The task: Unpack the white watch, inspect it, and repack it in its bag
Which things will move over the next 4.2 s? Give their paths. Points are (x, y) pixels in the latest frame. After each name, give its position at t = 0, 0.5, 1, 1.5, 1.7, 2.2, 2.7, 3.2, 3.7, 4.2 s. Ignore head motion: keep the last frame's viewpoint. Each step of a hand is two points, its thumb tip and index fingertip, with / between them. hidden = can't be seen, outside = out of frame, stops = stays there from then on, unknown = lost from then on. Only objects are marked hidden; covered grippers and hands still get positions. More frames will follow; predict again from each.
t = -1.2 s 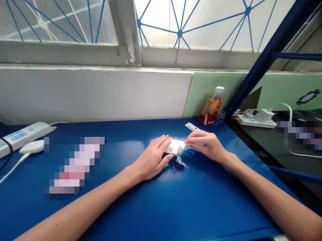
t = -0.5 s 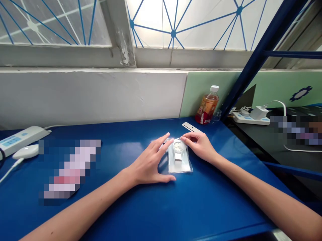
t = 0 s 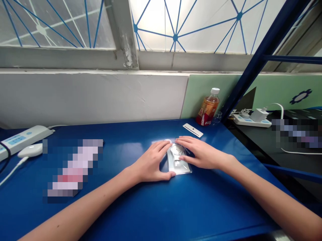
clear plastic bag with white insert: (178, 159) (179, 156) (179, 156) (179, 156) (179, 156) (179, 156) (179, 156) (178, 153) stops
right hand: (180, 159)/(175, 143) (186, 173)/(178, 141) (188, 170)/(180, 140) (187, 170)/(179, 141) (187, 169)/(180, 140) (187, 169)/(180, 140) (187, 168)/(181, 140) (187, 154)/(182, 141) (187, 160)/(181, 144) (188, 160)/(182, 144)

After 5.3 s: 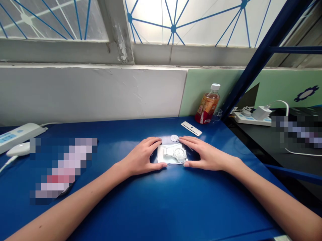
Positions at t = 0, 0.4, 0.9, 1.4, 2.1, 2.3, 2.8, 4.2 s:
white wristwatch: (176, 154) (176, 154) (176, 154) (176, 154) (175, 146) hidden hidden hidden
clear plastic bag with white insert: (173, 154) (173, 154) (173, 154) (173, 154) (174, 146) (175, 151) (173, 153) (172, 153)
left hand: (167, 167)/(165, 143) (167, 167)/(164, 143) (167, 166)/(165, 142) (166, 166)/(166, 146) (161, 154)/(164, 138) (163, 161)/(165, 137) (165, 163)/(166, 146) (165, 164)/(167, 144)
right hand: (186, 167)/(178, 140) (186, 165)/(179, 139) (186, 165)/(180, 137) (185, 165)/(179, 139) (190, 145)/(185, 142) (187, 144)/(182, 141) (185, 164)/(179, 141) (184, 165)/(177, 142)

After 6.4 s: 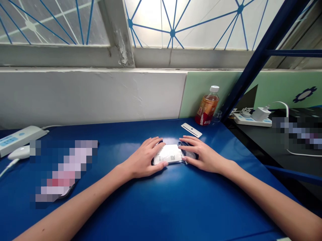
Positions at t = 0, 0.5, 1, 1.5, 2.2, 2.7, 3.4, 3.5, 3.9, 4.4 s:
white wristwatch: hidden hidden (186, 154) (187, 148) (200, 146) (185, 138) (173, 142) stops
clear plastic bag with white insert: (169, 154) (168, 155) (168, 155) (167, 152) (168, 153) (161, 150) stops
left hand: (166, 165)/(166, 145) (165, 164)/(168, 148) (164, 165)/(166, 146) (165, 160)/(165, 146) (166, 167)/(165, 141) (192, 148)/(194, 157) (177, 147)/(191, 159) (176, 147)/(188, 158) (177, 147)/(190, 159) (177, 148)/(191, 159)
right hand: (184, 159)/(178, 148) (184, 157)/(179, 152) (185, 161)/(179, 151) (191, 153)/(185, 148) (202, 127)/(197, 141) (183, 114)/(176, 123) (173, 127)/(161, 126) (174, 126)/(161, 127) (174, 126)/(160, 128) (178, 121)/(160, 128)

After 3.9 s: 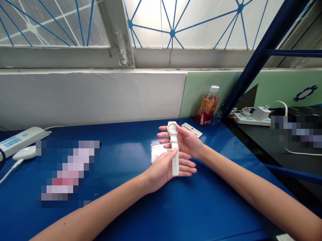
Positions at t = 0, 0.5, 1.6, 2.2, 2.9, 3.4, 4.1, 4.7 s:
white wristwatch: (174, 142) (174, 142) (176, 137) (178, 138) (179, 139) (179, 140) (177, 140) (182, 131)
left hand: (177, 147)/(191, 159) (178, 147)/(191, 158) (179, 143)/(187, 150) (184, 147)/(190, 151) (184, 150)/(193, 153) (182, 150)/(193, 153) (180, 150)/(190, 154) (163, 133)/(186, 144)
right hand: (175, 126)/(161, 128) (179, 121)/(160, 128) (181, 122)/(166, 122) (176, 121)/(167, 125) (179, 116)/(162, 124) (180, 117)/(163, 126) (183, 115)/(162, 125) (188, 113)/(183, 116)

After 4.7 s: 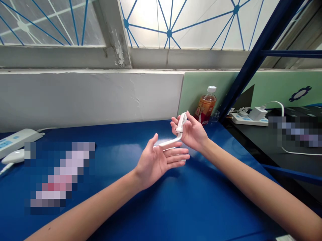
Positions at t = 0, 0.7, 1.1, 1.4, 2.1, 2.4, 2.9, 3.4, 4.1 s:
white wristwatch: (179, 133) (172, 138) (172, 139) (172, 139) (172, 139) (166, 132) (174, 145) (182, 147) (180, 151)
clear plastic bag with white insert: (161, 147) (161, 147) (161, 147) (161, 147) (161, 147) (161, 147) (161, 147) (170, 155) (170, 155)
left hand: (160, 135)/(183, 145) (178, 146)/(181, 152) (177, 144)/(182, 154) (178, 144)/(183, 155) (178, 143)/(182, 153) (167, 140)/(168, 138) (170, 151)/(173, 146) (173, 165)/(173, 148) (174, 164)/(175, 147)
right hand: (185, 114)/(180, 117) (171, 126)/(162, 128) (177, 117)/(160, 126) (177, 116)/(159, 127) (173, 120)/(159, 128) (174, 119)/(167, 121) (182, 144)/(178, 142) (188, 141)/(187, 143) (182, 150)/(183, 150)

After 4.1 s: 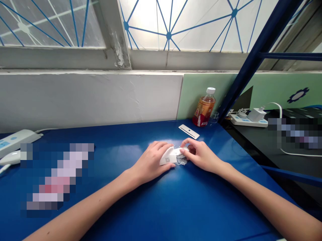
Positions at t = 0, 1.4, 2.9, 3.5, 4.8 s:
left hand: (174, 165)/(175, 148) (172, 164)/(171, 148) (173, 165)/(169, 145) (173, 164)/(169, 145) (169, 159)/(171, 142)
right hand: (181, 151)/(182, 151) (185, 158)/(174, 143) (179, 159)/(172, 153) (173, 175)/(172, 151) (186, 150)/(181, 151)

